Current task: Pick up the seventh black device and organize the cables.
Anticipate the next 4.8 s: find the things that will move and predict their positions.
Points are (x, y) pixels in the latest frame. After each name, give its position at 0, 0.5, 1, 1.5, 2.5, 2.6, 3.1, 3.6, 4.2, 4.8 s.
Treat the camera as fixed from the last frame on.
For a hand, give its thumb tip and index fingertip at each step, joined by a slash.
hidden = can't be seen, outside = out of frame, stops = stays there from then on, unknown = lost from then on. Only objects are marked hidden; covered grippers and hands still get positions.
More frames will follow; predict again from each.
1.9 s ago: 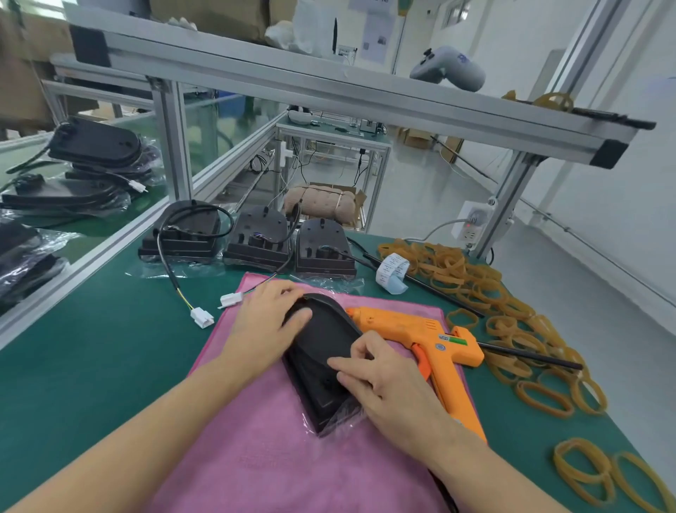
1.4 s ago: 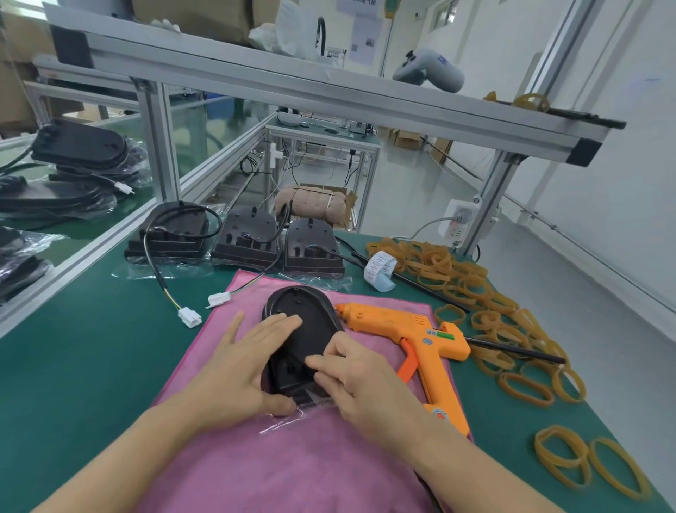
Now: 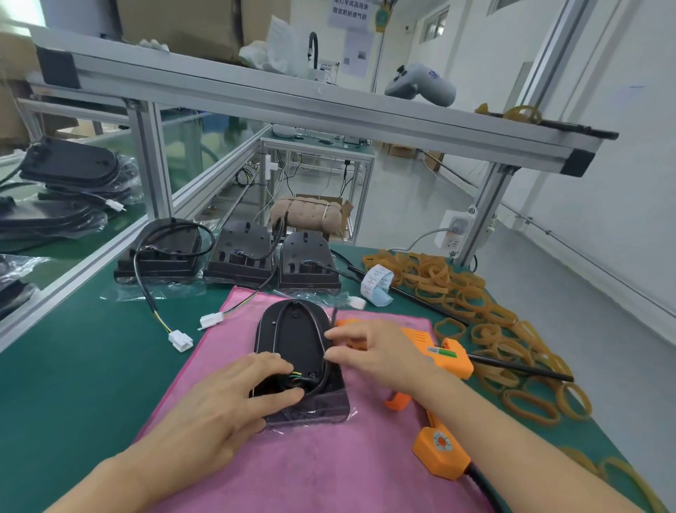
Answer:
black device with cable: (298, 358) (296, 376) (296, 364) (298, 364) (304, 371) stops
left hand: (259, 438)/(301, 399) (339, 334)/(355, 324) (355, 394)/(344, 320) (368, 348)/(361, 328) (375, 293)/(381, 279) (375, 293)/(381, 280) (381, 286)/(386, 263) (384, 287)/(387, 270) (389, 284)/(381, 280) (383, 280)/(384, 280)
right hand: (326, 350)/(322, 338) (325, 362)/(315, 361) (367, 294)/(385, 290) (378, 276)/(380, 287) (379, 285)/(377, 268) (385, 282)/(386, 267) (380, 289)/(384, 271) (383, 286)/(387, 270) (396, 288)/(393, 270) (389, 281)/(387, 279)

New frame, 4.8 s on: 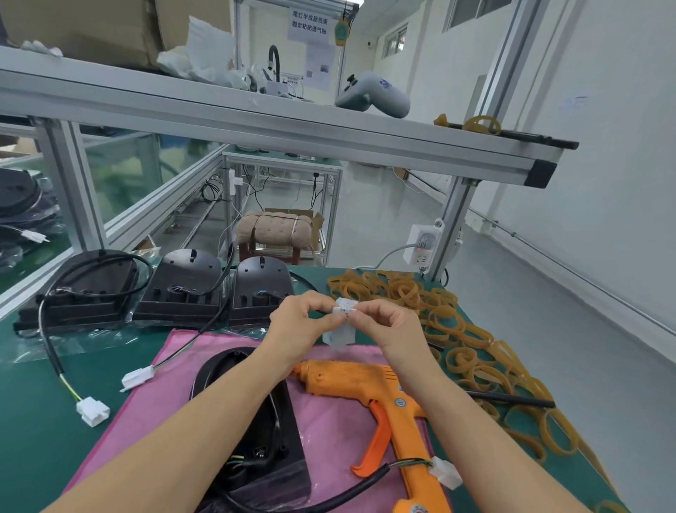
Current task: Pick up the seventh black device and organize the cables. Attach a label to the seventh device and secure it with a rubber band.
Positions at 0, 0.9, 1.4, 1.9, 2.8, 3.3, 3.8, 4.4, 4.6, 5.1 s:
black device with cable: (257, 434) (257, 434) (248, 429) stops
strip of labels: (340, 328) (298, 334) stops
small white label: (344, 309) (221, 384) (213, 397) (214, 400) (217, 413) stops
tan rubber band: (424, 357) (424, 357) (424, 357) (424, 357) hidden hidden (286, 351) (297, 370) (321, 347) (294, 380)
left hand: (343, 313)/(345, 314) (197, 369)/(205, 347) (240, 384)/(221, 359) (228, 384)/(198, 351) (220, 436)/(226, 400) (242, 382)/(245, 346) (280, 348)/(300, 342) (298, 330)/(301, 324) (245, 341)/(256, 304) (232, 395)/(217, 393)
right hand: (350, 315)/(347, 313) (246, 367)/(250, 376) (239, 373)/(247, 384) (255, 368)/(264, 356) (409, 353)/(414, 351) (407, 359)/(413, 357) (280, 330)/(272, 327) (243, 433)/(232, 456) (272, 391)/(274, 343) (248, 396)/(272, 418)

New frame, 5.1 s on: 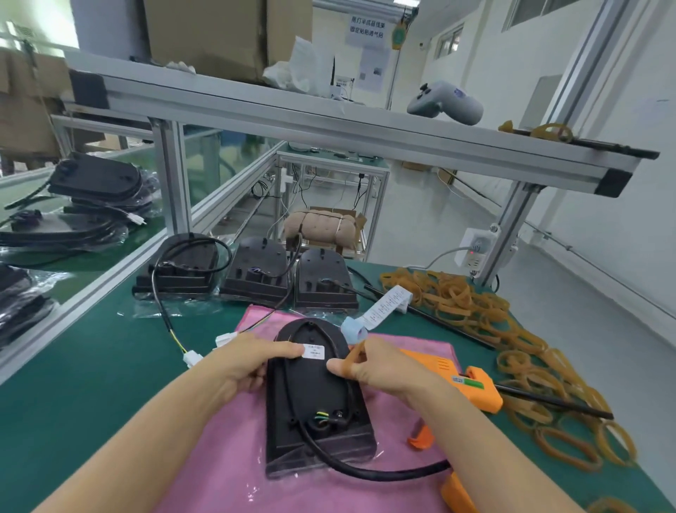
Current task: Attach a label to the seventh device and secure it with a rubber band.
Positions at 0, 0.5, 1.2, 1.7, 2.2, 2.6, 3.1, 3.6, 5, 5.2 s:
black device with cable: (317, 391) (324, 380) (326, 384) (331, 386) (330, 382) (332, 385) (328, 384) (332, 381) (318, 389) (318, 388)
tan rubber band: (352, 360) (365, 325) (358, 293) (311, 319) (307, 349) (315, 356) (314, 357) (320, 352) (328, 357) (328, 357)
left hand: (308, 361)/(293, 359) (312, 363)/(322, 298) (362, 305)/(341, 292) (263, 304)/(275, 279) (289, 340)/(286, 334) (332, 374)/(303, 299) (283, 351)/(306, 322) (288, 337)/(288, 337) (306, 376)/(308, 359) (308, 377)/(308, 361)
right hand: (321, 363)/(342, 384) (333, 349)/(336, 293) (324, 341)/(321, 306) (332, 354)/(325, 305) (326, 350)/(325, 304) (330, 361)/(342, 296) (334, 359)/(332, 321) (337, 353)/(335, 317) (497, 342)/(494, 342) (509, 355)/(504, 350)

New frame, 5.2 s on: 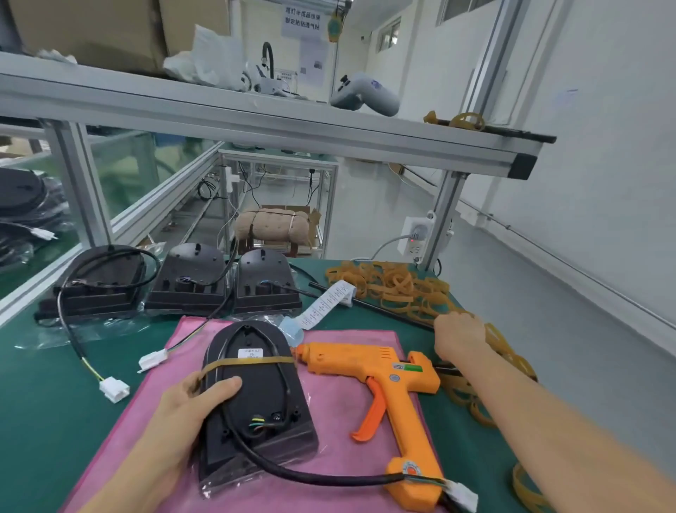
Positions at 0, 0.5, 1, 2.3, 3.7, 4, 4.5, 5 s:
black device with cable: (255, 398) (255, 394) (261, 409) (248, 400) (257, 396) (256, 399) (259, 402) (249, 380)
tan rubber band: hidden (380, 309) (280, 329) (352, 392) (310, 385) (308, 386) (310, 392) (313, 397)
left hand: (242, 388)/(245, 370) (245, 381)/(242, 373) (259, 335)/(268, 305) outside/(247, 477) (255, 430)/(249, 389) (251, 410)/(232, 410) (239, 428)/(227, 383) (224, 428)/(205, 343)
right hand: (446, 336)/(443, 332) (386, 298)/(387, 311) (295, 327)/(279, 320) (332, 394)/(347, 407) (280, 384)/(293, 399) (282, 380)/(306, 401) (281, 403)/(287, 401) (284, 406)/(278, 374)

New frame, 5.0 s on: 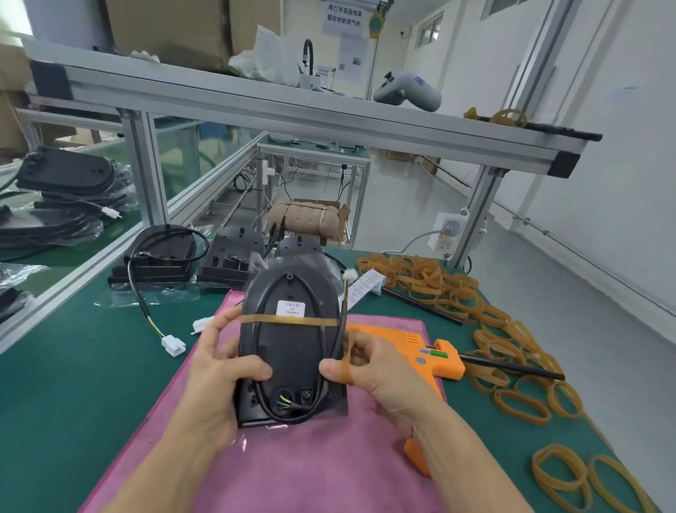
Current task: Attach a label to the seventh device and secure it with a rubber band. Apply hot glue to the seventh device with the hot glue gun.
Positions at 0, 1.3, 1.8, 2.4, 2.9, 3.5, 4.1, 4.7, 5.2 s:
black device with cable: (292, 344) (326, 252) (332, 269) (317, 299) (314, 316) (300, 320) (273, 323) (277, 341) (289, 337)
tan rubber band: (346, 365) (323, 306) (309, 325) (312, 336) (306, 353) (292, 329) (284, 332) (283, 355) (289, 347)
left hand: (269, 382)/(255, 308) (323, 320)/(308, 336) (275, 350)/(256, 294) (266, 384)/(294, 340) (251, 354)/(257, 371) (244, 343)/(254, 327) (281, 342)/(277, 325) (273, 356)/(271, 333) (276, 377)/(286, 323)
right hand: (321, 369)/(316, 342) (299, 297)/(304, 306) (318, 324)/(320, 315) (337, 354)/(337, 346) (348, 353)/(340, 347) (322, 343)/(310, 351) (308, 333)/(286, 350) (328, 368)/(329, 370) (352, 346)/(351, 348)

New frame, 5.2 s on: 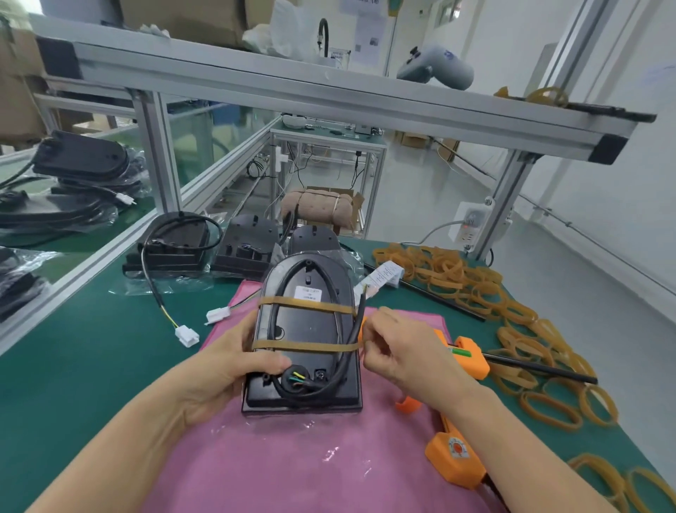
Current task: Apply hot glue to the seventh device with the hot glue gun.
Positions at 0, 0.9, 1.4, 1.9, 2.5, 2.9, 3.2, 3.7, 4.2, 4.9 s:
black device with cable: (305, 333) (303, 328) (307, 354) (311, 360) (312, 360) (311, 359) (306, 358) (306, 360) (305, 351) (299, 345)
tan rubber band: (306, 346) (308, 362) stops
orange hot glue gun: (446, 351) (446, 351) (446, 351) (435, 348) (436, 355) (469, 314) (437, 295) (458, 268) (439, 270) (430, 294)
left hand: (292, 376)/(302, 317) (294, 369)/(298, 315) (295, 338)/(295, 309) (293, 341)/(294, 327) (294, 341)/(290, 324) (293, 338)/(286, 325) (290, 341)/(288, 327) (289, 339)/(287, 325) (289, 326)/(292, 314) (281, 326)/(282, 304)
right hand: (370, 344)/(370, 346) (341, 321)/(315, 339) (330, 346)/(327, 362) (418, 361)/(419, 348) (426, 392)/(455, 359) (448, 381)/(458, 365) (440, 352)/(429, 335) (435, 298)/(423, 297) (423, 298)/(406, 300) (426, 324)/(406, 321)

